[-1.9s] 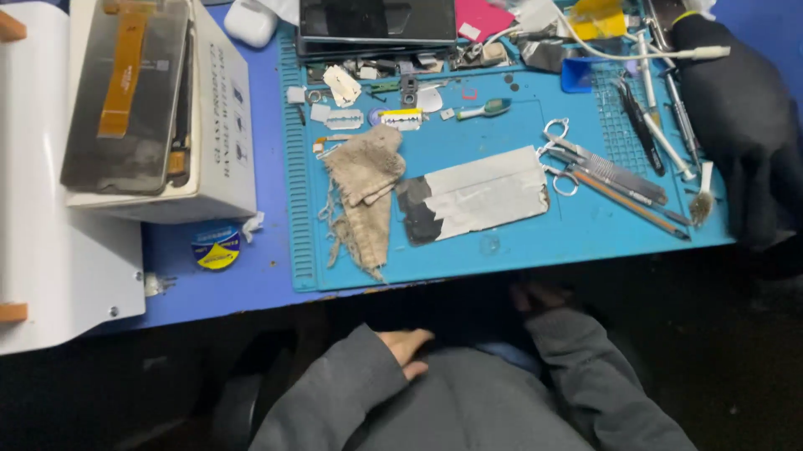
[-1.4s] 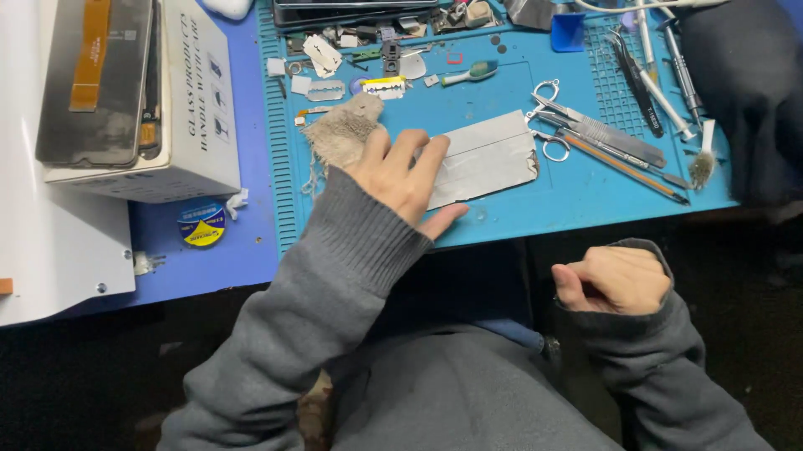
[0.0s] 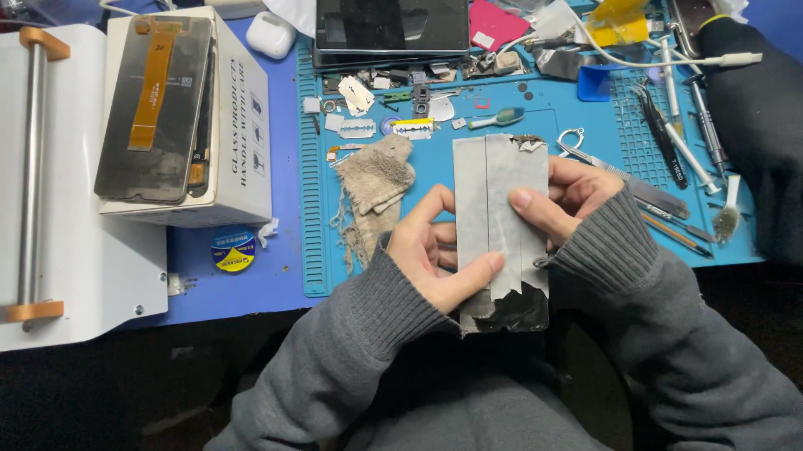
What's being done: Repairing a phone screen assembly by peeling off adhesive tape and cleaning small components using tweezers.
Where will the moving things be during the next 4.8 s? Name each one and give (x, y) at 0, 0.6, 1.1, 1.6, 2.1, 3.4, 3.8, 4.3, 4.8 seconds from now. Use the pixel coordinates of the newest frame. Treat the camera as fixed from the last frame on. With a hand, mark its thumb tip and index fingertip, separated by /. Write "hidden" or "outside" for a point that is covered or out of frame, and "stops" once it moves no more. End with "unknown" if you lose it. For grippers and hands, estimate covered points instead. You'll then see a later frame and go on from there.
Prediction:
cracked phone screen covered in grey tape: (501, 233) (488, 233) (482, 245) (476, 244) (470, 239) stops
small silver scissors: (568, 144) (568, 144) (568, 144) (553, 159) (555, 144) stops
black camera lens cover: hidden (537, 192) (537, 192) (534, 202) (590, 200) hidden hidden hidden hidden
left hand: (499, 258)/(473, 224) (477, 229)/(477, 186) (432, 274)/(408, 210) (503, 276)/(510, 267) (492, 288)/(506, 282) (478, 279)/(497, 252) (479, 236)/(493, 239) (479, 234)/(492, 237) (482, 225)/(491, 231)
right hand: (514, 195)/(504, 178) (535, 235)/(520, 215) (544, 242)/(546, 194) (539, 211)/(533, 191) (668, 163)/(682, 141) (485, 181)/(484, 159) (477, 179)/(480, 171) (479, 184)/(474, 174) (504, 183)/(501, 167)

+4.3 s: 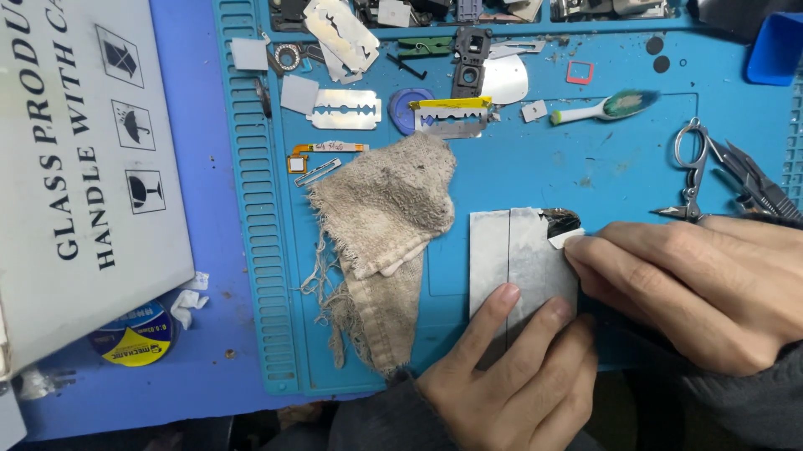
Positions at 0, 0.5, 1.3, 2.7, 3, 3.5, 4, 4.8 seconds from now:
cracked phone screen covered in grey tape: (524, 307) (524, 307) (524, 307) (565, 317) (541, 321) (551, 327) (557, 327) (554, 334)
left hand: (584, 379)/(588, 354) (592, 363)/(591, 350) (598, 403)/(603, 374) outside/(608, 268) (599, 353)/(567, 236) (604, 353)/(589, 247) (594, 345)/(586, 241) (589, 342)/(570, 248)
right hand: (582, 266)/(569, 238) (609, 246)/(613, 221) (631, 229)/(619, 198) (667, 302)/(739, 218) (661, 279)/(697, 207) (636, 234)/(642, 241) (639, 277)/(656, 267) (691, 444)/(629, 373)

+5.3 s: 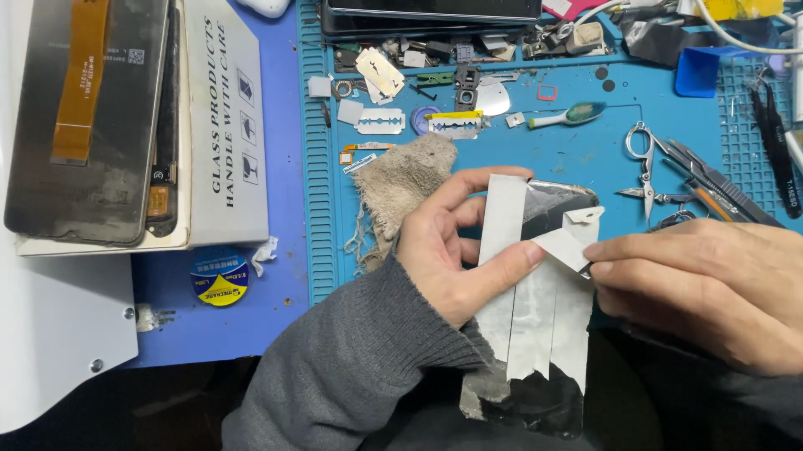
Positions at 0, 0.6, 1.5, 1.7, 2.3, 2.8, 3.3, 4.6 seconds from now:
cracked phone screen covered in grey tape: (537, 301) (536, 288) (535, 290) (532, 289) (535, 292) (537, 287) (540, 282) (544, 277)
left hand: (537, 249)/(521, 178) (543, 251)/(530, 172) (544, 254)/(532, 199) (542, 251)/(533, 207) (539, 251)/(531, 212) (544, 254)/(526, 202) (543, 247)/(514, 194) (549, 245)/(517, 198)
right hand: (620, 318)/(593, 261) (663, 351)/(612, 282) (541, 175)/(562, 177) (542, 200)/(565, 196) (539, 278)/(555, 263) (559, 307)/(556, 290) (593, 326)/(569, 295) (640, 204)/(639, 183)

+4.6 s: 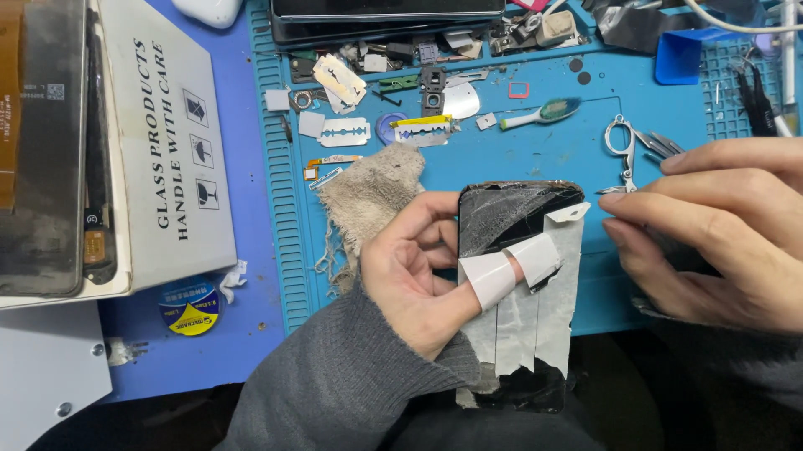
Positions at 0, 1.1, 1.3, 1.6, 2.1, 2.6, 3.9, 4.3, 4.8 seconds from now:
cracked phone screen covered in grey tape: (517, 296) (515, 297) (515, 300) (515, 302) (516, 311) (510, 322) (501, 323) (511, 325) (517, 317)
left hand: (517, 265)/(484, 214) (520, 268)/(485, 216) (521, 266)/(484, 217) (521, 270)/(483, 224) (526, 274)/(492, 237) (485, 237)/(445, 280) (490, 221)/(496, 188) (502, 235)/(511, 208) (511, 243)/(518, 253)
right hand: (612, 217)/(610, 194) (519, 325)/(598, 149) (529, 287)/(591, 141) (541, 254)/(583, 165) (544, 259)/(567, 154) (510, 292)/(538, 209) (533, 288)/(560, 177) (546, 275)/(573, 174) (563, 260)/(577, 169)

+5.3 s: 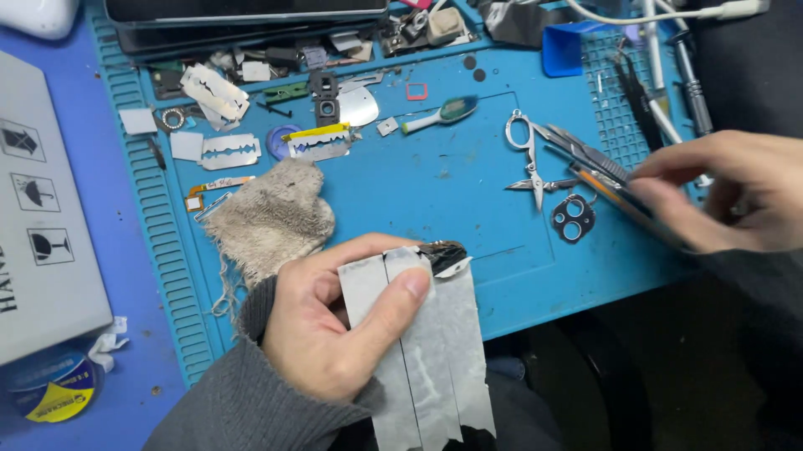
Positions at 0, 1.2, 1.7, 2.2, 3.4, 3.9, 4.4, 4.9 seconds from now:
cracked phone screen covered in grey tape: (420, 357) (403, 330) (406, 310) (415, 330) (390, 323) (387, 313) (392, 320) (393, 327)
steel scalpel: (617, 173) hidden hidden (569, 184) (583, 118) (551, 145) (539, 152) (538, 148)
left hand: (419, 278)/(428, 272) (404, 256)/(404, 232) (402, 252)/(427, 227) (430, 292)/(427, 264) (405, 252)/(386, 234) (403, 254)/(390, 235) (411, 258)/(392, 236) (415, 262)/(395, 241)

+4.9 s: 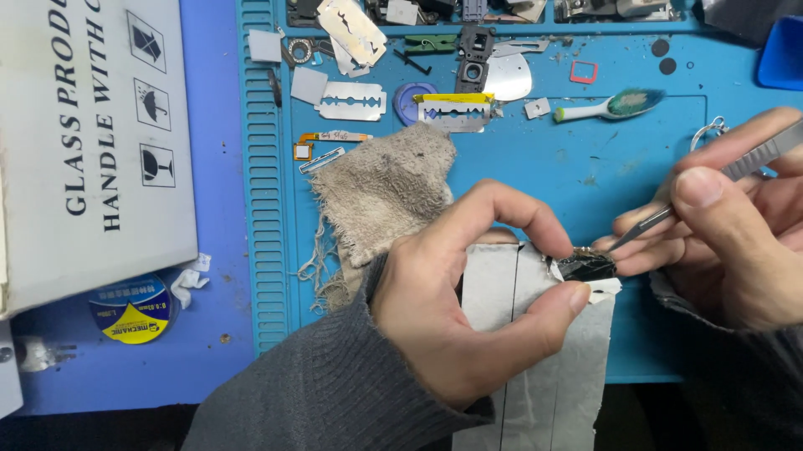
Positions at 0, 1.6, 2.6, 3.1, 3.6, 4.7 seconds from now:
cracked phone screen covered in grey tape: (534, 366) (547, 355) (541, 359) (534, 367) (515, 427) (535, 398)
steel scalpel: (728, 175) (802, 147) hidden hidden hidden (800, 164)
left hand: (582, 293)/(555, 259) (606, 316)/(559, 264) (597, 323)/(561, 267) (587, 324)/(553, 275) (572, 319)/(548, 275) (585, 300)/(552, 257)
right hand: (688, 168)/(688, 160) (710, 206)/(690, 191) unknown

